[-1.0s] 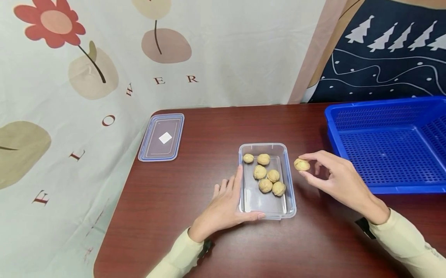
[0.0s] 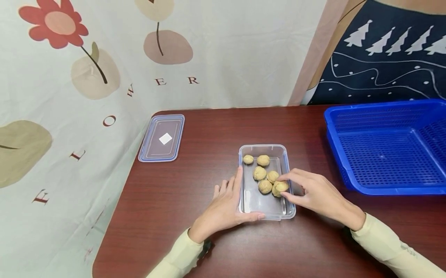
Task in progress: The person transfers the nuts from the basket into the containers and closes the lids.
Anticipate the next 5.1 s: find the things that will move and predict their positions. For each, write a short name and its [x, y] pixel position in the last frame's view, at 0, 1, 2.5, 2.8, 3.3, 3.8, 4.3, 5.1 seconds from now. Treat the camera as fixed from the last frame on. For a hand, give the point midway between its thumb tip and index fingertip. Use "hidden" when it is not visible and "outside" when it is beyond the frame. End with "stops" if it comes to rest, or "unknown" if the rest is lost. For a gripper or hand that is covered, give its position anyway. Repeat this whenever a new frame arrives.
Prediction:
tan walnut: [282, 186] [257, 204] stops
left hand: [246, 191] [246, 190] [235, 184] [219, 172] [184, 150] [167, 144] [150, 137] [144, 136]

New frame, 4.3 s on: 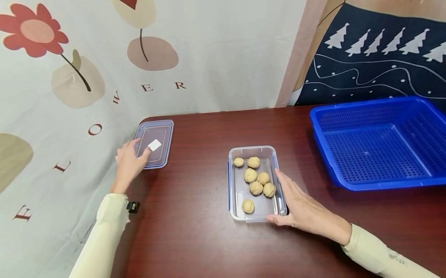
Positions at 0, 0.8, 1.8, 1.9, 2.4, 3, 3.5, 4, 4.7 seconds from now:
clear plastic lid with blue seal: [151, 144] [151, 144] [159, 151] [160, 152] [159, 158] [164, 161] [178, 161] [193, 164] [213, 168]
left hand: [137, 144] [131, 143] [131, 152] [130, 152] [129, 155] [134, 157] [147, 154] [160, 156] [180, 159]

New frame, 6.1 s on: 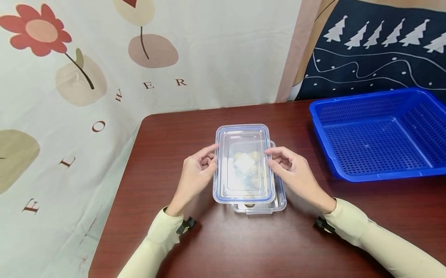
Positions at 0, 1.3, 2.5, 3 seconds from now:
clear plastic lid with blue seal: [244, 163] [257, 159] [256, 175] hidden
left hand: [210, 153] [229, 161] [231, 176] unknown
right hand: [261, 158] [275, 161] [268, 179] unknown

